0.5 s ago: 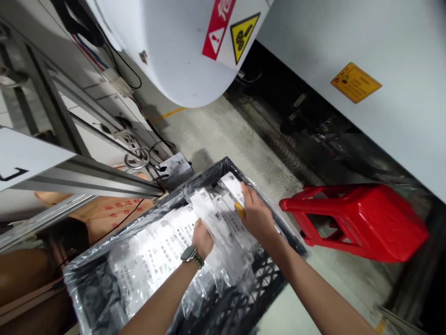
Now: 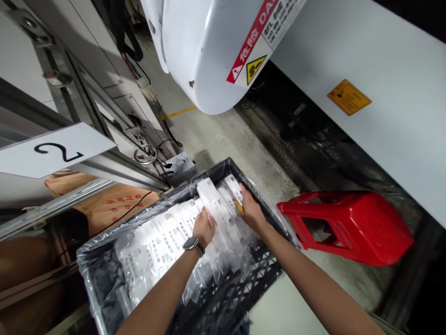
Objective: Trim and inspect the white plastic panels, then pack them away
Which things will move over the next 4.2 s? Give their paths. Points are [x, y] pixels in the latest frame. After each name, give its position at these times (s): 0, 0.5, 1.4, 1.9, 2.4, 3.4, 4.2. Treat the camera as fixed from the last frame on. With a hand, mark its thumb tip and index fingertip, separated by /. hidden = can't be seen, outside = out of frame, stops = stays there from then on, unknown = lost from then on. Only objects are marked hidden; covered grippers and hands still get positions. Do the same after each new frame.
stack of bagged white panels: [222, 223] [210, 244] [225, 221] [226, 214] [226, 207] [230, 205] [230, 205]
bagged white panels, small bunch: [233, 194] [224, 202] [315, 227] [308, 237] [313, 237] [185, 242] [187, 237]
right hand: [238, 203]/[240, 184] [236, 215]/[238, 198] [319, 253]/[322, 241] [320, 262]/[328, 247] [329, 261]/[332, 249] [200, 233]/[200, 220] [177, 265]/[174, 266]

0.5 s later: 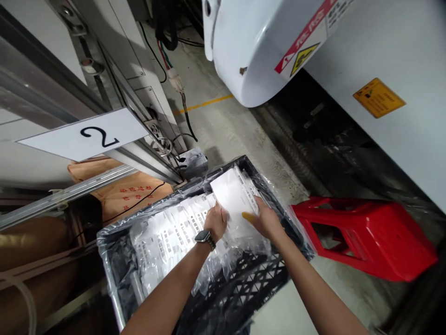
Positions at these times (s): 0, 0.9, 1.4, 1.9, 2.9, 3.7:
stack of bagged white panels: [220, 240] [235, 219] [236, 212] [237, 205] [241, 203] [241, 203]
bagged white panels, small bunch: [236, 200] [334, 234] [324, 243] [329, 243] [197, 236] [198, 231]
left hand: [229, 210]/[225, 205] [250, 244]/[246, 210] [237, 230]/[246, 208] [261, 222]/[262, 202] [176, 283]/[163, 255] [160, 222]/[151, 217]
right hand: [249, 214]/[252, 196] [339, 260]/[341, 249] [338, 270]/[346, 255] [348, 270]/[350, 258] [213, 228]/[212, 216] [187, 257]/[183, 258]

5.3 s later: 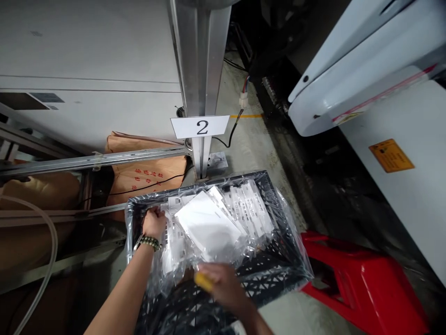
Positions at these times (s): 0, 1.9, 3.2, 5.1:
stack of bagged white panels: [249, 214] [249, 214] hidden [239, 218]
bagged white panels, small bunch: [209, 223] [226, 230] [222, 221] hidden
right hand: [222, 256]/[223, 248] [252, 238]/[250, 221] [243, 226]/[243, 211] unknown

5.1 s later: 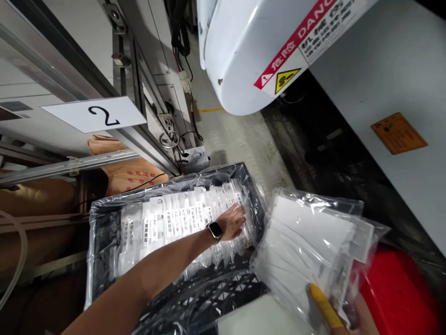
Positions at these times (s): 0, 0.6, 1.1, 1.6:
stack of bagged white panels: [220, 216] [219, 220] [216, 221] [212, 223]
bagged white panels, small bunch: hidden [264, 224] [240, 198] [235, 200]
left hand: [241, 231]/[245, 222] [244, 222]/[243, 213] [242, 219]/[240, 209] [238, 218]/[239, 209]

